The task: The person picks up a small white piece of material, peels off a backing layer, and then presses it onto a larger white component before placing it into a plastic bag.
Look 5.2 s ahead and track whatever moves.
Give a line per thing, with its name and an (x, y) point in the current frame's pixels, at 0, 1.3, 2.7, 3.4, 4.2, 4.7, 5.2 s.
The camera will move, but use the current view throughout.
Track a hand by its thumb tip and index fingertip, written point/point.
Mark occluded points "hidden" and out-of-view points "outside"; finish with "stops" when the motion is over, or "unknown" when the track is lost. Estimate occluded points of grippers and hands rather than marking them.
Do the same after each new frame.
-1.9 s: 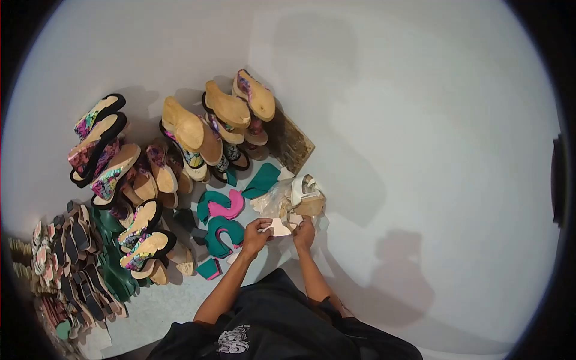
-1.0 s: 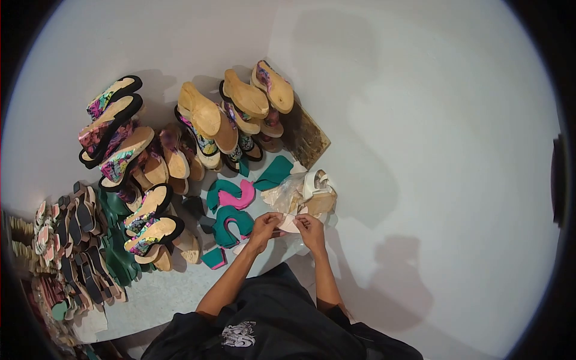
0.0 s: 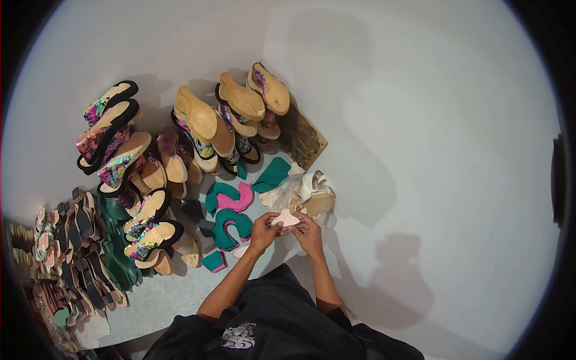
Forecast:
stack of cream T-shaped cutouts: (285, 219) (285, 217) (289, 214) (251, 237) (242, 248) (250, 263) (242, 253)
left hand: (282, 222)/(281, 215) (282, 221)/(283, 212) (286, 216)/(285, 208) (242, 245)/(241, 240) (238, 250)/(238, 246) (244, 264)/(240, 262) (234, 258)/(234, 256)
right hand: (290, 229)/(294, 216) (290, 229)/(289, 221) (299, 215)/(302, 207) (262, 235)/(259, 231) (245, 252)/(247, 230) (256, 259)/(254, 254) (250, 248)/(250, 243)

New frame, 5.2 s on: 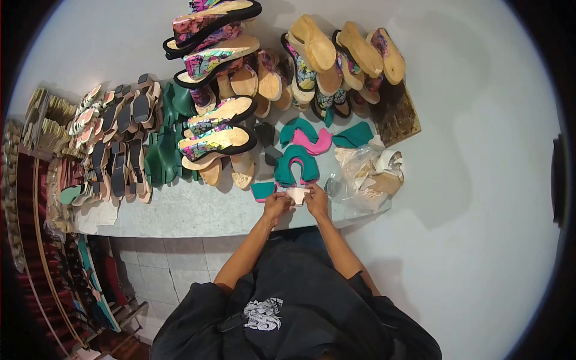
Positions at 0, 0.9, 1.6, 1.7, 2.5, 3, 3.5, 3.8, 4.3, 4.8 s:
clear plastic bag of cutouts: (362, 178) (360, 175) (364, 171) (365, 170) (365, 174) (368, 169) (367, 170) (369, 170) (371, 171) (374, 166)
left hand: (287, 195)/(287, 194) (348, 179)/(347, 180) (359, 184)/(358, 185) (359, 184)/(358, 183) (354, 185)/(352, 170) (356, 185)/(356, 177) (356, 184)/(356, 176) (356, 185)/(356, 176) (355, 182)/(354, 175) (357, 180)/(359, 176)
right hand: (305, 194)/(307, 188) (371, 189)/(375, 181) (366, 195)/(369, 190) (374, 191)/(378, 187) (368, 202)/(374, 197) (369, 192)/(383, 180) (369, 191)/(375, 185) (382, 190)/(386, 183) (382, 191)/(385, 186) (377, 184)/(388, 175)

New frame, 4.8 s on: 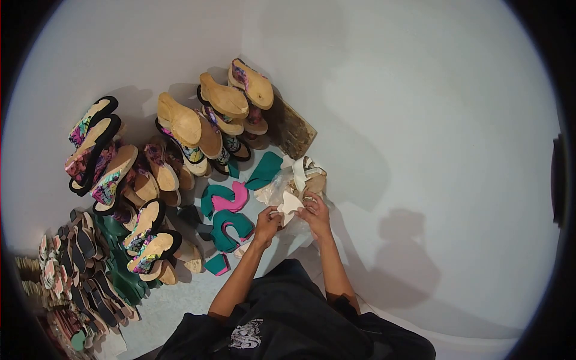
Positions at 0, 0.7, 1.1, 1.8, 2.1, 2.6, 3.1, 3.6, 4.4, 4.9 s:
stack of cream T-shaped cutouts: (288, 208) (286, 210) (287, 211) (285, 213) (282, 213) (281, 213) (283, 213) (279, 212) (273, 209) (287, 216)
left hand: (282, 215)/(283, 210) (278, 214)/(276, 206) (280, 215)/(281, 208) (282, 215)/(279, 207) (278, 216)/(275, 207) (275, 216)/(273, 206) (277, 215)/(274, 206) (273, 214)/(270, 205) (265, 214)/(262, 204) (278, 215)/(282, 208)
right hand: (299, 209)/(306, 194) (292, 212)/(292, 212) (293, 212)/(295, 213) (296, 214)/(295, 207) (304, 207)/(310, 202) (302, 205)/(305, 197) (308, 196)/(307, 189) (310, 197)/(310, 190) (300, 204)/(298, 196) (291, 208)/(292, 205)

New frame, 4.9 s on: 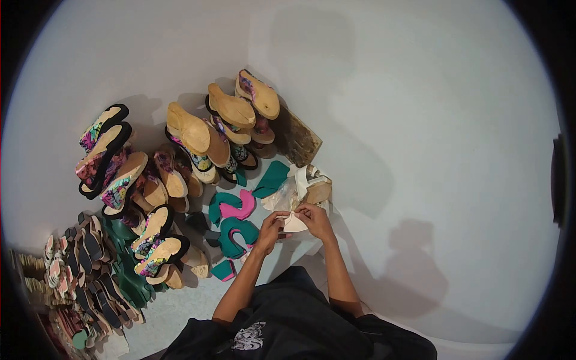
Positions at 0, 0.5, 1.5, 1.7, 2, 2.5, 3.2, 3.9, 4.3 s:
right hand: (296, 215)/(298, 212) (302, 214)/(307, 204) (311, 223)/(314, 219) (308, 223)/(315, 217) (316, 216)/(316, 213) (303, 219)/(302, 213) (300, 219)/(303, 213) (296, 224)/(302, 210) (294, 226)/(301, 211)

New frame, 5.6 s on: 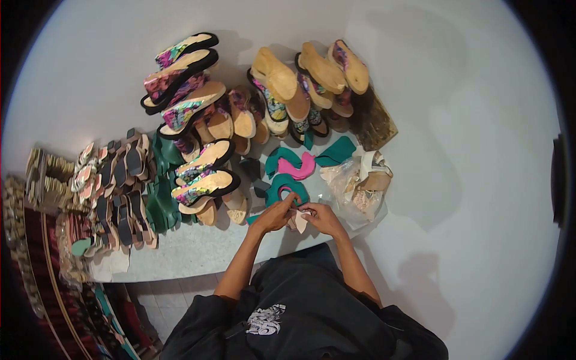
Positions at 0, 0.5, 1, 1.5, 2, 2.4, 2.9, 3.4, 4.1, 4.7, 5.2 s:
left hand: (293, 213)/(297, 201) (292, 224)/(291, 222) (292, 225)/(292, 224) (287, 224)/(290, 224) (287, 228)/(278, 218) (289, 230)/(279, 219) (294, 233)/(287, 220) (305, 220)/(303, 214) (347, 218)/(350, 208) (348, 215)/(348, 205) (348, 205)/(343, 199)
right hand: (304, 219)/(302, 208) (300, 219)/(300, 217) (307, 219)/(307, 218) (297, 215)/(296, 213) (298, 217)/(300, 210) (300, 219)/(302, 210) (304, 222)/(303, 218) (311, 218)/(310, 208) (362, 211)/(367, 204) (364, 202)/(370, 198) (367, 204)/(372, 196)

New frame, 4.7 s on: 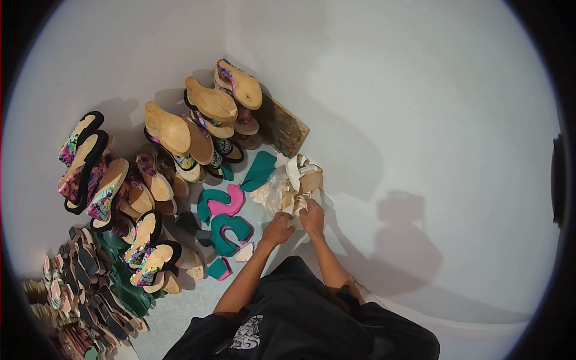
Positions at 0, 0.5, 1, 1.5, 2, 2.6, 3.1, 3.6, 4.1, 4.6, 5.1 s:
left hand: (294, 228)/(290, 218) (290, 220)/(282, 216) (282, 212)/(278, 209) (282, 211)/(279, 210) (271, 216)/(268, 211) (275, 215)/(272, 211) (275, 215)/(273, 212) (275, 216)/(274, 213) (271, 215)/(272, 210) (277, 213)/(278, 207) (279, 214)/(275, 204)
right hand: (305, 208)/(308, 202) (308, 210)/(309, 201) (293, 216)/(295, 203) (308, 205)/(312, 198) (291, 212)/(294, 205) (312, 200)/(314, 197) (306, 209)/(310, 203) (311, 211)/(309, 206) (304, 201)/(301, 196) (292, 211)/(293, 204) (287, 219)/(287, 202)

